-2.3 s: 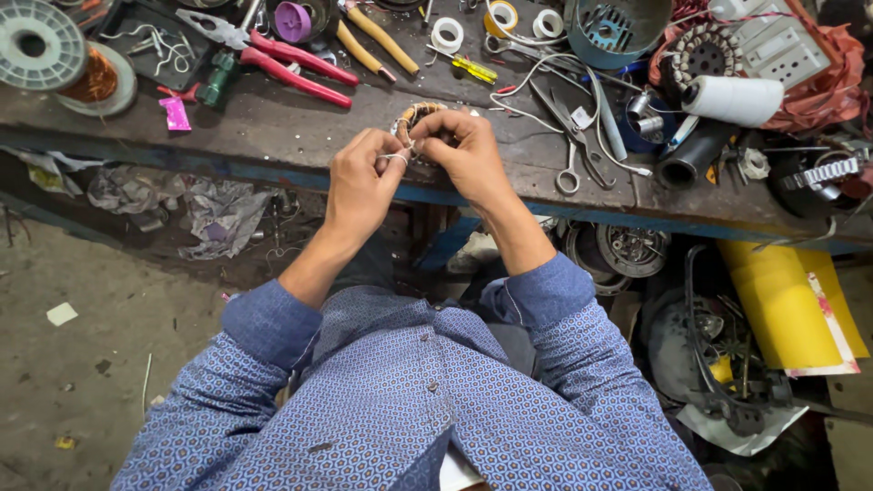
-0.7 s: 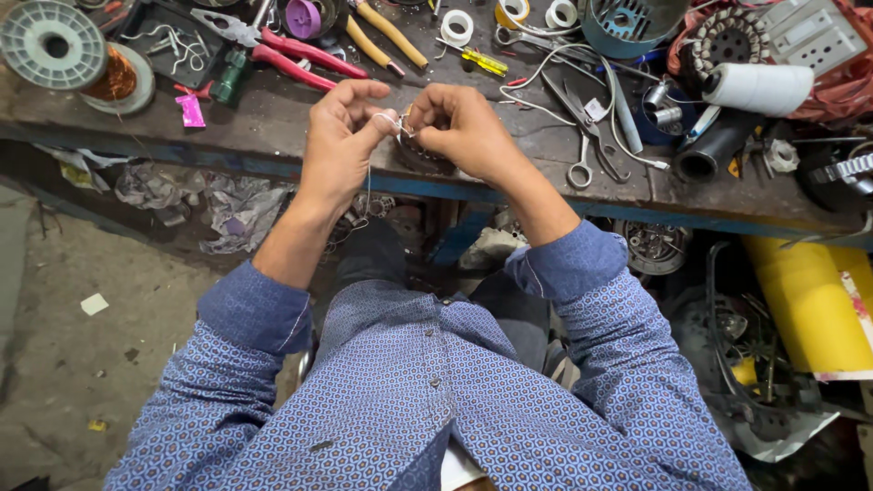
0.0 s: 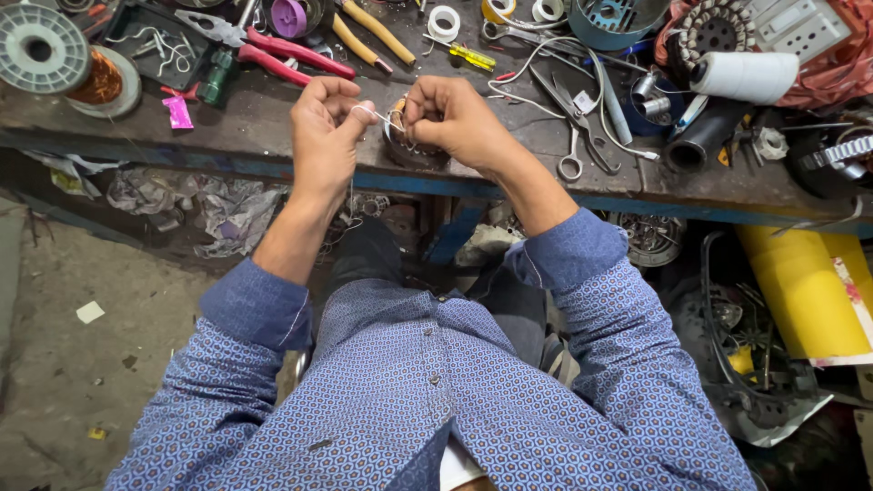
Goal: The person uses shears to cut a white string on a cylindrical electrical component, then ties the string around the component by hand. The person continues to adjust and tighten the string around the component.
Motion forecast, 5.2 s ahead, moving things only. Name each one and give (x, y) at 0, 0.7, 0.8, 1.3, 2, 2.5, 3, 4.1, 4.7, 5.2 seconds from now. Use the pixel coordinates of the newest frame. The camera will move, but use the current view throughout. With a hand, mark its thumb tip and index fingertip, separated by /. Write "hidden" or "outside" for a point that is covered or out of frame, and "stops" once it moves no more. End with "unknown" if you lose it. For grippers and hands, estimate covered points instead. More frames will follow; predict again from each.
length of white string: (374, 116) (395, 113) (397, 110) (400, 130) (397, 123) (364, 127) (408, 113) (402, 152) stops
left hand: (371, 102)/(355, 88) (396, 103)/(388, 72) (399, 102)/(392, 71) (402, 128)/(407, 111) (401, 123)/(398, 124) (364, 106)/(364, 109) (406, 108)/(402, 105) (401, 126)/(400, 116) (402, 127)/(400, 128) (404, 132)/(404, 125)

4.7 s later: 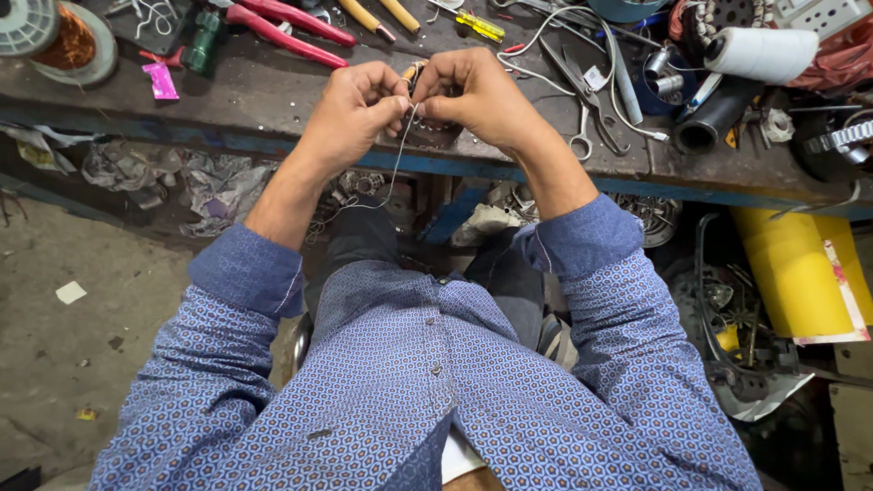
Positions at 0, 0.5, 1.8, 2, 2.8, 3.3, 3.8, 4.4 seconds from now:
length of white string: (406, 131) (405, 129) (397, 150) (404, 98) (404, 132) (400, 108) (403, 123) (400, 122)
left hand: (405, 99)/(403, 101) (408, 105)/(408, 98) (408, 114)/(405, 112) (407, 125)/(404, 121) (405, 108)/(405, 113) (402, 112)/(395, 104) (408, 136)/(398, 124) (396, 137)/(389, 134)
right hand: (420, 110)/(420, 105) (418, 111)/(420, 106) (425, 112)/(424, 108) (428, 110)/(427, 106) (416, 109)/(418, 101) (409, 118)/(413, 101) (413, 100)/(408, 93) (408, 97)/(425, 93)

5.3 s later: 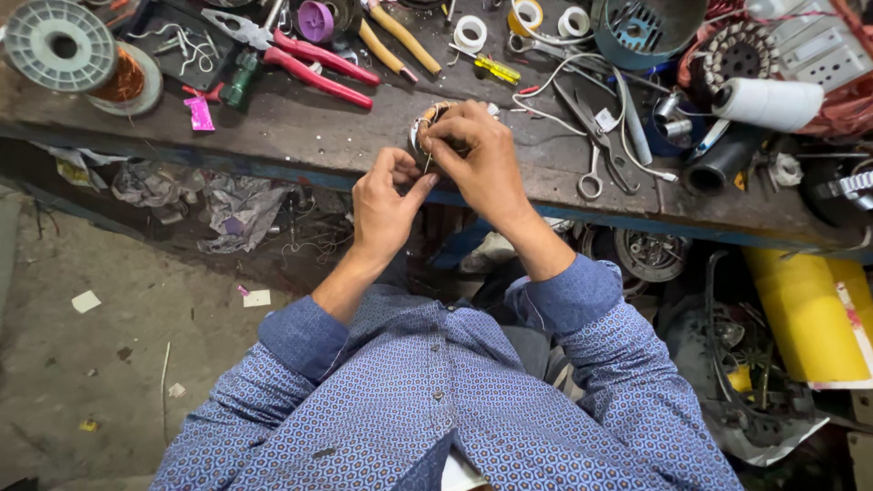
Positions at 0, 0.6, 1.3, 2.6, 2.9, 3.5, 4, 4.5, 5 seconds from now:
length of white string: (427, 162) (416, 157) (402, 144) (413, 145) (409, 143) (409, 145) (408, 173) (406, 158) (408, 167)
left hand: (435, 176)/(412, 166) (412, 157)/(414, 165) (397, 134)/(400, 145) (415, 138)/(419, 137) (396, 133)/(407, 139) (406, 127)/(411, 134) (422, 121)/(425, 124) (414, 126)/(418, 113) (419, 141)/(418, 142)
right hand: (430, 142)/(430, 133) (430, 147)/(427, 146) (423, 157)/(423, 154) (431, 147)/(434, 134) stops

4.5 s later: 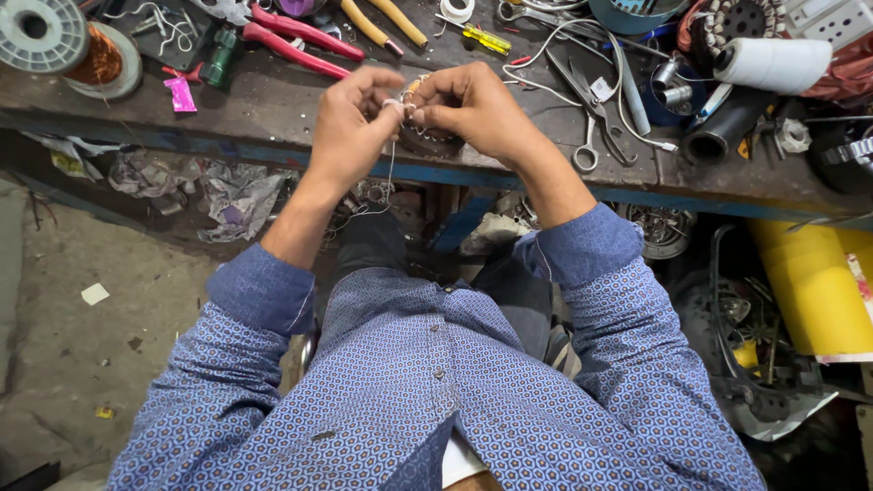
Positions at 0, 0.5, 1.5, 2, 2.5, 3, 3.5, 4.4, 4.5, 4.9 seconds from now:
length of white string: (394, 136) (396, 146) (395, 152) (400, 150) (417, 127) (402, 151) (409, 151) (412, 141) (414, 133) (411, 147)
left hand: (401, 102)/(405, 88) (407, 118)/(406, 119) (411, 110)/(410, 113) (410, 115)/(409, 119) (417, 133)/(417, 129) (396, 110)/(399, 107) (421, 114)/(427, 111) (412, 117)/(409, 123) (408, 127)/(407, 132) (402, 130)/(399, 134)
right hand: (417, 119)/(412, 114) (419, 115)/(418, 116) (415, 112)/(412, 109) (412, 114)/(417, 114) (420, 123)/(425, 112) (429, 129)/(445, 110) (432, 119)/(453, 118) (429, 116)/(442, 109) (432, 117)/(452, 112) (433, 109)/(456, 114)

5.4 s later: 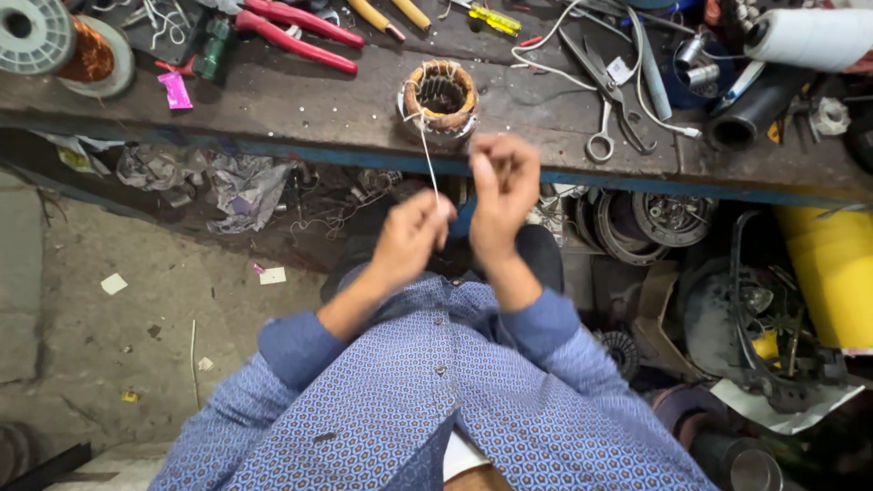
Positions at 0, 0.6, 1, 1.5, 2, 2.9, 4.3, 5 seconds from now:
length of white string: (432, 177) (415, 272) (440, 267) (469, 239) (485, 247) (450, 258) (464, 259) (397, 185)
left hand: (447, 208)/(447, 221) (310, 295)/(293, 245) (445, 138)/(471, 95) (390, 428)/(401, 391) (398, 190)/(372, 215) (519, 298)/(503, 268) (413, 218)/(411, 224) (278, 135)/(290, 154)
right hand: (479, 161)/(494, 154) (417, 289)/(408, 295) (437, 321)/(432, 314) (497, 286)/(493, 283) (618, 309)/(615, 311) (529, 295)/(525, 293) (535, 269)/(533, 272) (540, 245)/(539, 250)

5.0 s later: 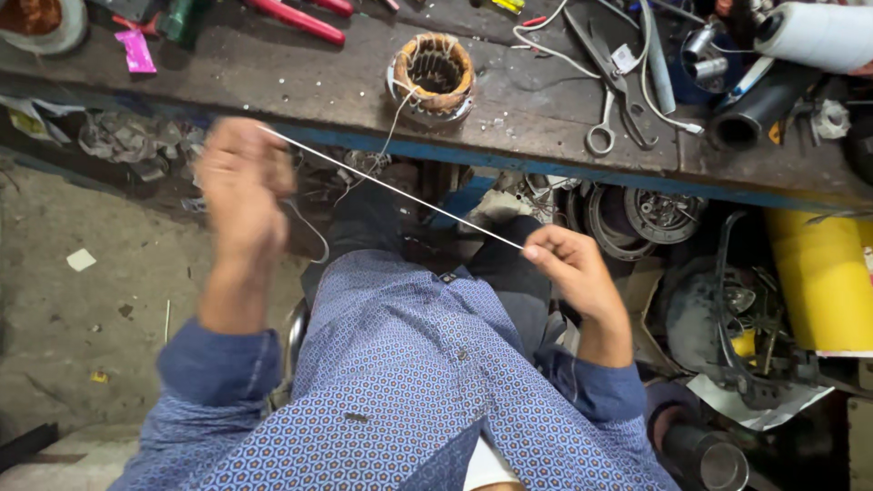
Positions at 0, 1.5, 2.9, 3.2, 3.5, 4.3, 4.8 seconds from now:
length of white string: (382, 184) (375, 167) (446, 149) (412, 146) (410, 146) (412, 151) (408, 155)
left hand: (252, 127)/(266, 149) (416, 225)/(427, 223) (426, 126)/(426, 124) (390, 92)/(379, 73) (396, 93)/(387, 76) (399, 94)/(391, 82) (399, 97)/(391, 83)
right hand: (530, 252)/(528, 256) (444, 211)/(450, 194) (507, 50)/(508, 40) (453, 40)/(453, 36) (439, 44)/(439, 40) (439, 24)/(441, 26) (437, 36)/(439, 29)

